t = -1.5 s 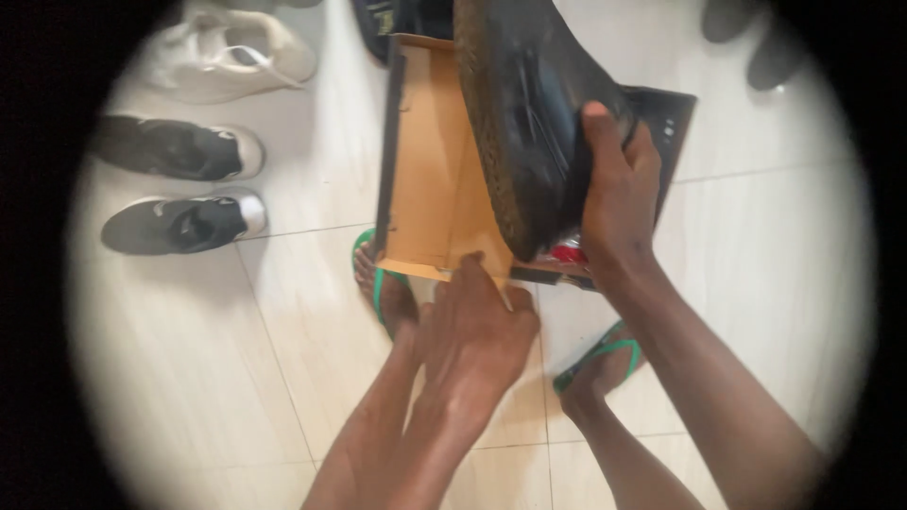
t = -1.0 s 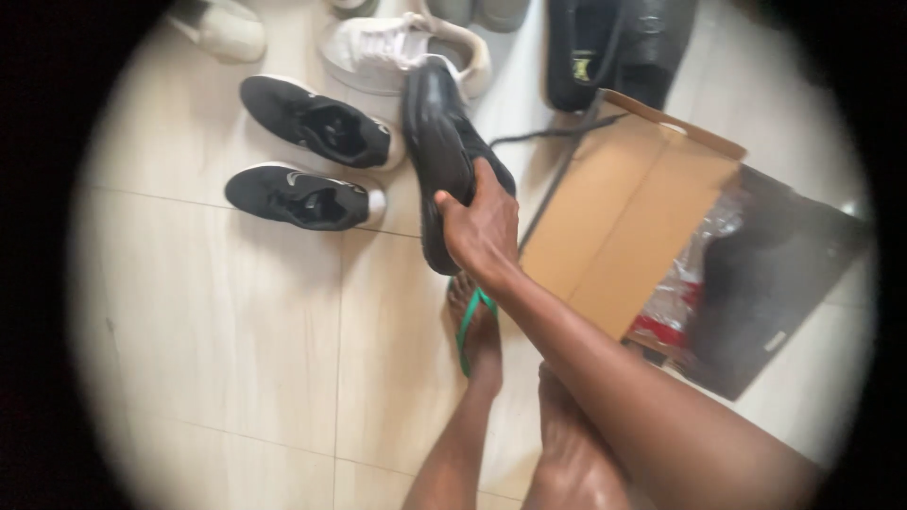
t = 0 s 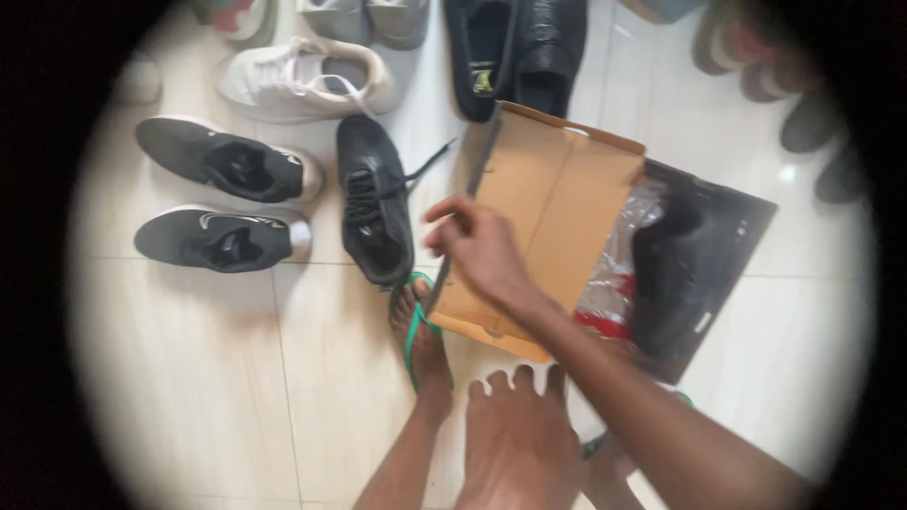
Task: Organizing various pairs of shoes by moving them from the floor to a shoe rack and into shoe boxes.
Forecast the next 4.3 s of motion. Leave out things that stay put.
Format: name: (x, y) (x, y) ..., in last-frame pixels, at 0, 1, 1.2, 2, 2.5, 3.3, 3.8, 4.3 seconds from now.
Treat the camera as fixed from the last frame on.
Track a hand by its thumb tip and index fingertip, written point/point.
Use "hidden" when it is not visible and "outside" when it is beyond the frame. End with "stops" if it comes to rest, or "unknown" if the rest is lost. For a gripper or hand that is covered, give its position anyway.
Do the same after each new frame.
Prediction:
black leather lace-up sneaker: (669, 272) (682, 271) (718, 273) (769, 330) (707, 313) (750, 278) stops
black shoebox with brown interior: (602, 248) (602, 248) (602, 248) (602, 248) (602, 248) (602, 248) (586, 255) (643, 289)
left hand: (541, 393)/(519, 356) (576, 361)/(564, 297) (573, 348)/(562, 279) (563, 344)/(560, 274) (572, 334)/(572, 266) (545, 313)/(529, 241) (559, 309)/(529, 231) (560, 301)/(523, 234)
right hand: (447, 223)/(435, 219) (616, 311)/(619, 267) (623, 312)/(640, 292) (720, 368)/(717, 379) (652, 328)/(652, 334) (493, 246)/(500, 215) (532, 174)/(542, 148) (658, 179)/(625, 172)

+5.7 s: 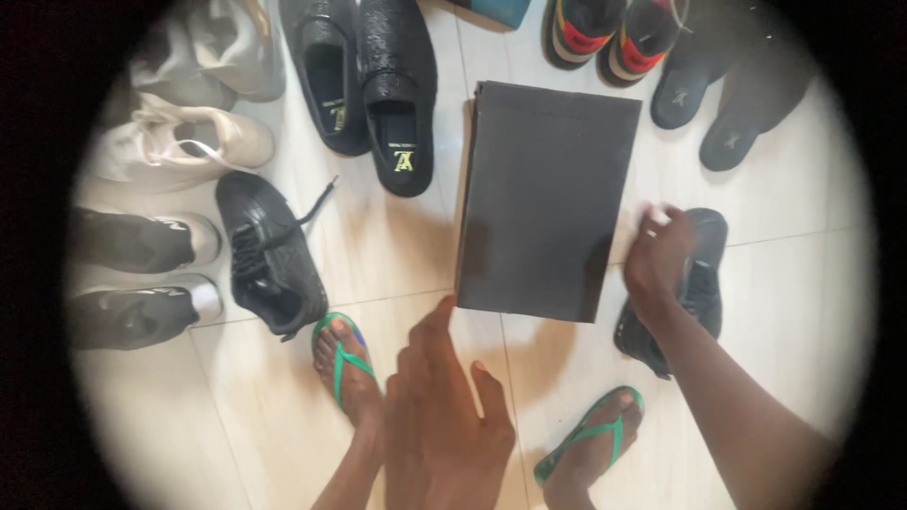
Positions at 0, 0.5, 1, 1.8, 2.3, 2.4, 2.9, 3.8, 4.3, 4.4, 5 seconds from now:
black leather lace-up sneaker: (683, 290) (723, 265) (562, 425) (230, 290) (263, 176) (260, 146) (164, 168) stops
left hand: (480, 373)/(446, 293) (477, 379)/(434, 294) (368, 445)/(321, 371) (173, 378)/(103, 316) (211, 319)/(160, 259) (213, 291)/(158, 232) (179, 309)/(117, 242) unknown
right hand: (640, 212)/(659, 209) (686, 300)/(732, 302) (551, 429)/(601, 418) (289, 309)/(331, 289) (346, 211)/(358, 210) (361, 189)/(370, 186) (385, 257)/(386, 240) outside outside outside unknown

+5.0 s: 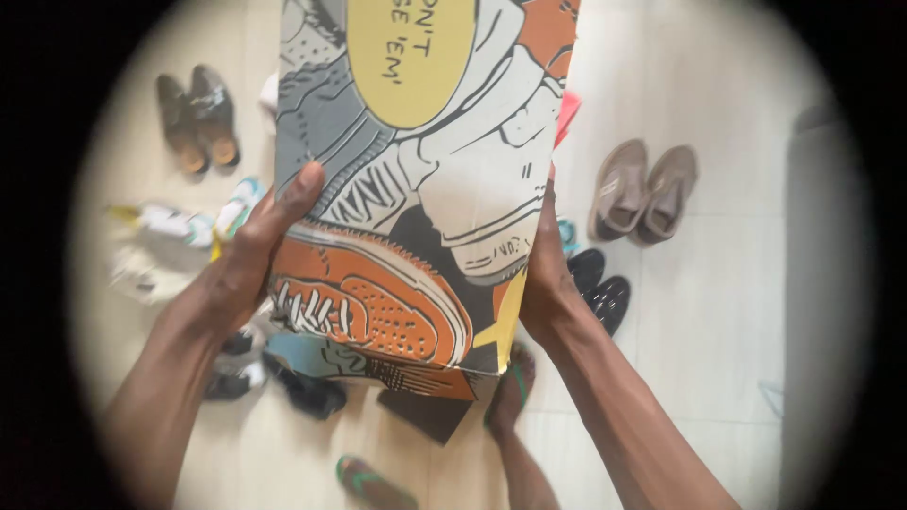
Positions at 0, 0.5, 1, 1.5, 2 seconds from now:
sneaker-illustrated shoebox: (418, 184) (356, 383) (508, 431) (497, 391) (492, 366)
left hand: (311, 178)/(338, 173) (266, 391)/(286, 384) (460, 418)/(449, 385) (466, 383)/(453, 339) (453, 380)/(433, 332)
right hand: (548, 171)/(474, 176) (462, 381)/(464, 354) (529, 372)/(528, 375) (530, 406)/(531, 392) (553, 383)/(573, 374)

